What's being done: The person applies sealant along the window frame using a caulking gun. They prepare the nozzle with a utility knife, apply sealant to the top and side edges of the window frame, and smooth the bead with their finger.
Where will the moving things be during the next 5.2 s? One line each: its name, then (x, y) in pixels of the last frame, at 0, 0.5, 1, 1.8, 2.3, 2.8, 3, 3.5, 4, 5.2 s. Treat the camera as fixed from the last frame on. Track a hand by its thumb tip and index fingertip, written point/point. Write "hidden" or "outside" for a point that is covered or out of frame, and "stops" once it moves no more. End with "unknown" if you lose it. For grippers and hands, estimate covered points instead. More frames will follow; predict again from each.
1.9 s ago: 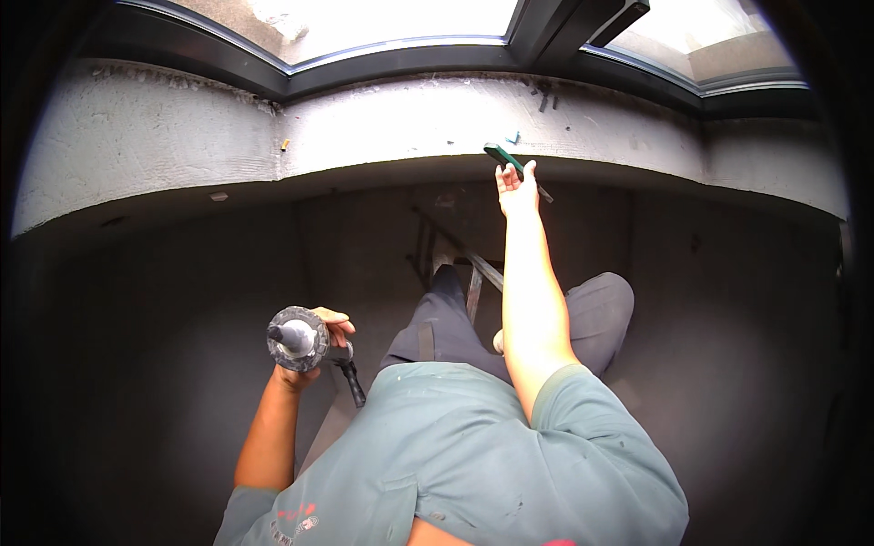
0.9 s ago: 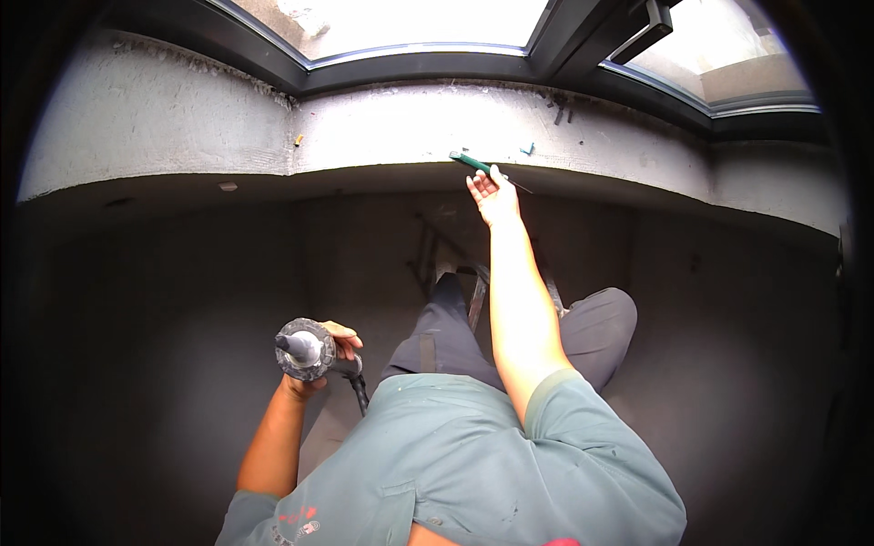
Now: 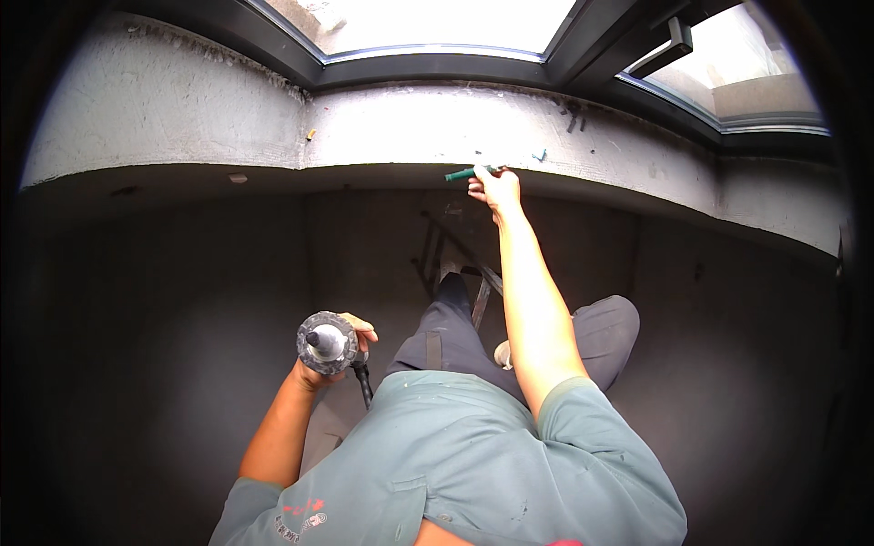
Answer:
black caulking gun with grey nozzle: (332, 347) (333, 347) (356, 319) (439, 401) (418, 416) (406, 412) (403, 405) (400, 422) (418, 433) (420, 441)
green utility knife: (483, 172) (478, 139) (580, 256) (599, 440) (538, 467) (536, 462) (532, 462) (525, 474) (539, 488) (523, 480)
left hand: (342, 379)/(370, 332) (347, 377)/(369, 333) (355, 354)/(382, 305) (421, 442)/(468, 383) (394, 441)/(442, 389) (377, 434)/(429, 387) (372, 428)/(423, 379) (371, 446)/(418, 409) (386, 457)/(424, 420) (388, 467)/(427, 429)
right hand: (476, 167)/(477, 171) (467, 141)/(475, 144) (604, 264)/(569, 236) (587, 464)/(613, 440) (555, 482)/(580, 455) (552, 479)/(572, 447) (550, 480)/(570, 445) (545, 487)/(560, 451) (558, 494)/(566, 460) (533, 475)/(520, 459)

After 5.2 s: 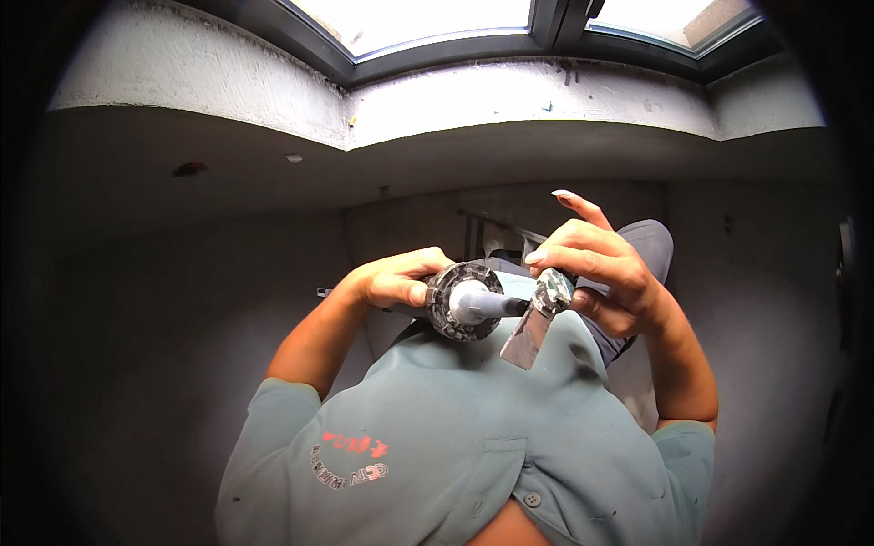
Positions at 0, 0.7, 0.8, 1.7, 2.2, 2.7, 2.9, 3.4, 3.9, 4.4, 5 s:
black caulking gun with grey nozzle: (455, 300) (460, 305) (467, 305) (467, 303) (459, 303) (451, 298) (432, 298) (431, 299) (430, 294) (430, 302) (422, 227)
green utility knife: (546, 300) (531, 287) (537, 288) (573, 296) (573, 296) (544, 171) (525, 139) (499, 141) (499, 139) (486, 148) (533, 164)
left hand: (422, 306)/(464, 306) (445, 311)/(457, 307) (452, 311)/(464, 307) (436, 306)/(471, 306) (427, 307)/(463, 307) (428, 302)/(457, 304) (413, 305)/(442, 302) (405, 303)/(440, 311) (406, 298)/(444, 297) (406, 306)/(442, 306) (398, 221)/(449, 220)
right hand: (558, 304)/(533, 261) (551, 303)/(527, 261) (554, 303)/(530, 260) (599, 312)/(560, 287) (604, 315)/(563, 299) (550, 186)/(551, 177) (524, 148)/(532, 139) (501, 153)/(509, 141) (499, 149)/(507, 137) (490, 159)/(495, 150) (547, 156)/(519, 157)

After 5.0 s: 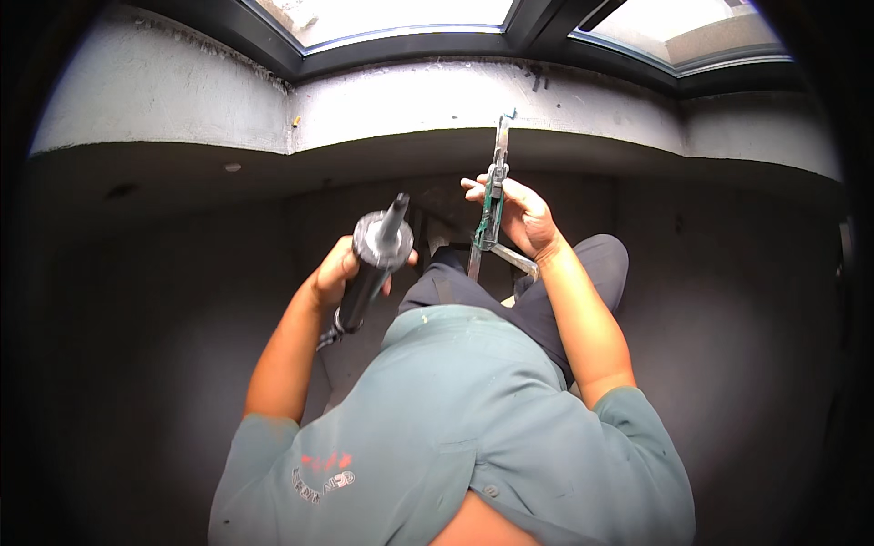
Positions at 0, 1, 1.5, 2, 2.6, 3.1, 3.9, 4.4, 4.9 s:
black caulking gun with grey nozzle: (373, 262) (444, 229) (401, 241) (378, 262) (388, 255) (402, 233) (344, 139) (318, 182) (341, 192)
green utility knife: (494, 188) (483, 216) (434, 211) (404, 228) (417, 222) (444, 223) (401, 128) (365, 156) (385, 172)
left hand: (348, 262)/(401, 249) (432, 223)/(475, 206) (377, 238)/(433, 223) (357, 269)/(405, 244) (365, 266)/(415, 227) (370, 243)/(449, 215) (301, 139)/(406, 124) (311, 169)/(365, 158) (379, 184)/(389, 178)
right hand: (510, 181)/(479, 179) (602, 196)/(554, 167) (576, 163)/(574, 139) (526, 165)/(537, 126) (591, 167)/(588, 152) (551, 286)/(581, 287) (486, 325)/(536, 330) (471, 338)/(529, 338) (475, 353)/(536, 344)

